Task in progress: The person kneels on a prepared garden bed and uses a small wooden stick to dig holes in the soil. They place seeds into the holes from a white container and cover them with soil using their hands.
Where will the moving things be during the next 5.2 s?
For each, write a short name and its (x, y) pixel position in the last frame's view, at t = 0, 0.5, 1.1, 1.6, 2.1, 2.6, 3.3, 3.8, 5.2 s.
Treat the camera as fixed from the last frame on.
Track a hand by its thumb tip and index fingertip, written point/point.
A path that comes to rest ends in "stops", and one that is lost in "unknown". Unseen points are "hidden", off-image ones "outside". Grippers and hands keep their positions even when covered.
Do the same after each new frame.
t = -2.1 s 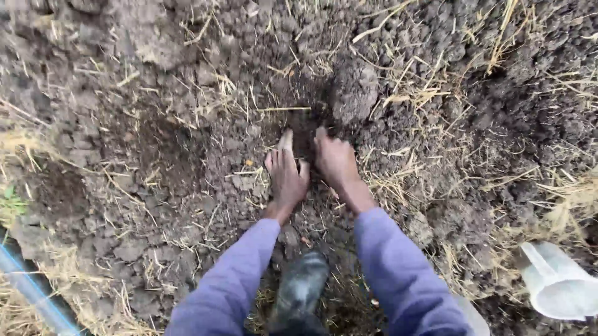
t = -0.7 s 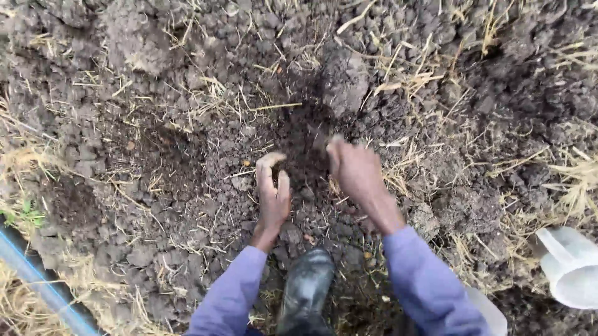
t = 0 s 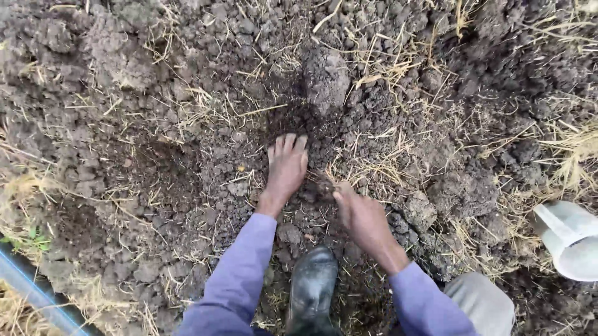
small wooden stick: (326, 182) (335, 203) (337, 214) (366, 192) (398, 169) (449, 160) (537, 112) (475, 106) (478, 112)
left hand: (305, 155)/(305, 141) (331, 200)/(319, 179) (310, 209)/(315, 200) (285, 170)/(292, 160) (338, 171)/(342, 168) (457, 146)/(441, 131) (420, 140)/(427, 124) stops
right hand: (335, 198)/(334, 198) (342, 220)/(334, 203) (354, 233)/(342, 225) (302, 161)/(304, 156) (410, 180)/(402, 178) (453, 175)/(444, 167) (545, 121)/(545, 141) (482, 115)/(478, 119) (492, 120)/(488, 124)

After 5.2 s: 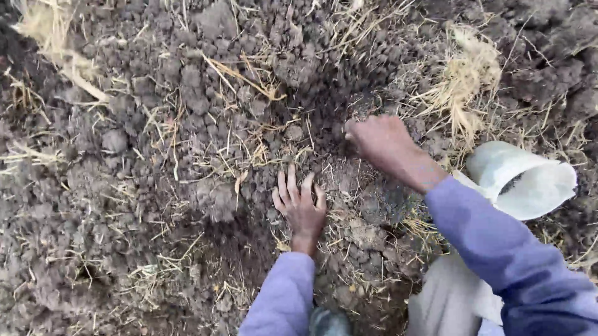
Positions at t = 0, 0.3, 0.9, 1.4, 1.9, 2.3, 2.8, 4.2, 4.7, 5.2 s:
small wooden stick: (345, 133) (342, 127) (334, 113) (327, 102) (351, 125) hidden hidden (345, 93) (362, 155) (361, 230)
left hand: (315, 183)/(313, 172) (315, 183)/(313, 171) (315, 183)/(312, 173) (314, 183)/(311, 171) (313, 182)/(310, 171) (313, 182)/(310, 171) (313, 184)/(311, 172) (313, 183)/(310, 171) (314, 183)/(312, 174) (337, 214)/(335, 200)
right hand: (358, 133)/(361, 134) (330, 102)/(336, 100) (312, 111)/(315, 113) (337, 113)/(345, 114) (356, 127)/(366, 131) (342, 111)/(341, 108) (344, 106)/(349, 106) (350, 103)/(361, 110) (366, 174)/(368, 173) (365, 241)/(361, 232)

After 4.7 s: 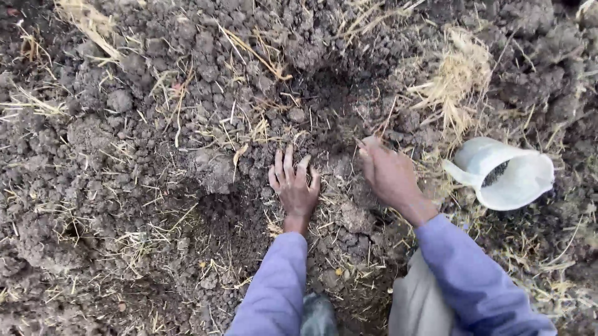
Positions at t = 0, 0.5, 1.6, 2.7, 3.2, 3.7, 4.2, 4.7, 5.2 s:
small wooden stick: (358, 142) (355, 209) (348, 198) (329, 227) (328, 208) stops
left hand: (310, 171)/(309, 162) (333, 191)/(331, 181) (331, 193)/(333, 173) (317, 194)/(326, 189) (340, 198)/(338, 195) (340, 199)/(338, 195) (333, 200)/(333, 193) stops
right hand: (361, 159)/(363, 160) (358, 219)/(355, 212) (362, 207)/(350, 211) (444, 213)/(445, 207) (489, 180)/(496, 171) (518, 193)/(522, 182) (510, 178)/(504, 174) (392, 125)/(393, 113) (482, 184)/(494, 174)

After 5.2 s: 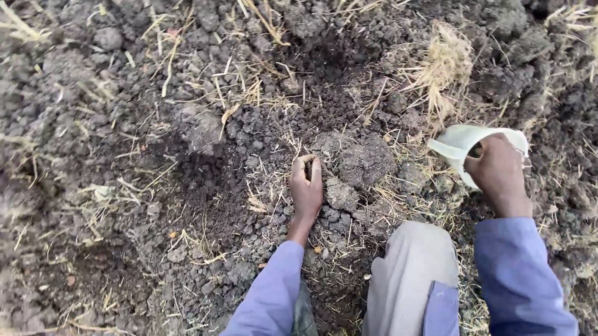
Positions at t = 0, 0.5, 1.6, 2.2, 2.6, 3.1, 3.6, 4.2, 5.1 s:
small wooden stick: (308, 170) (309, 171) (303, 174) (309, 183) (306, 201) (312, 183) (315, 179) stops
left hand: (315, 163)/(315, 158) (316, 164)/(314, 160) (309, 164)/(309, 163) (293, 160)/(304, 164) (282, 153)/(300, 156) (278, 151)/(291, 142) (287, 150)/(289, 140) (293, 159)/(294, 145) (298, 175)/(299, 153)
right hand: (459, 157)/(470, 149) (470, 157)/(471, 152) (202, 200)/(198, 178) (315, 198)/(325, 196) (310, 205)/(308, 197) (321, 200)/(315, 198) (321, 195)/(315, 192) stops

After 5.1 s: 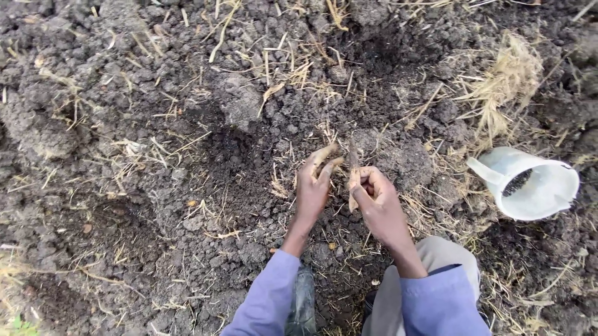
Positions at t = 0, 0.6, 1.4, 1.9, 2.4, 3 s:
small wooden stick: (354, 175) (362, 163) (369, 186) (378, 204) (397, 223) outside
left hand: (330, 169)/(335, 146) (335, 232)/(330, 211) (330, 267)/(324, 248) (325, 268)/(320, 253) (330, 272)/(324, 258) (335, 275)/(330, 263)
right hand: (354, 190)/(349, 186) (363, 186)/(360, 184) (361, 200)/(365, 204) (361, 228)/(373, 196) (380, 248)/(390, 212) (584, 271)/(581, 295)

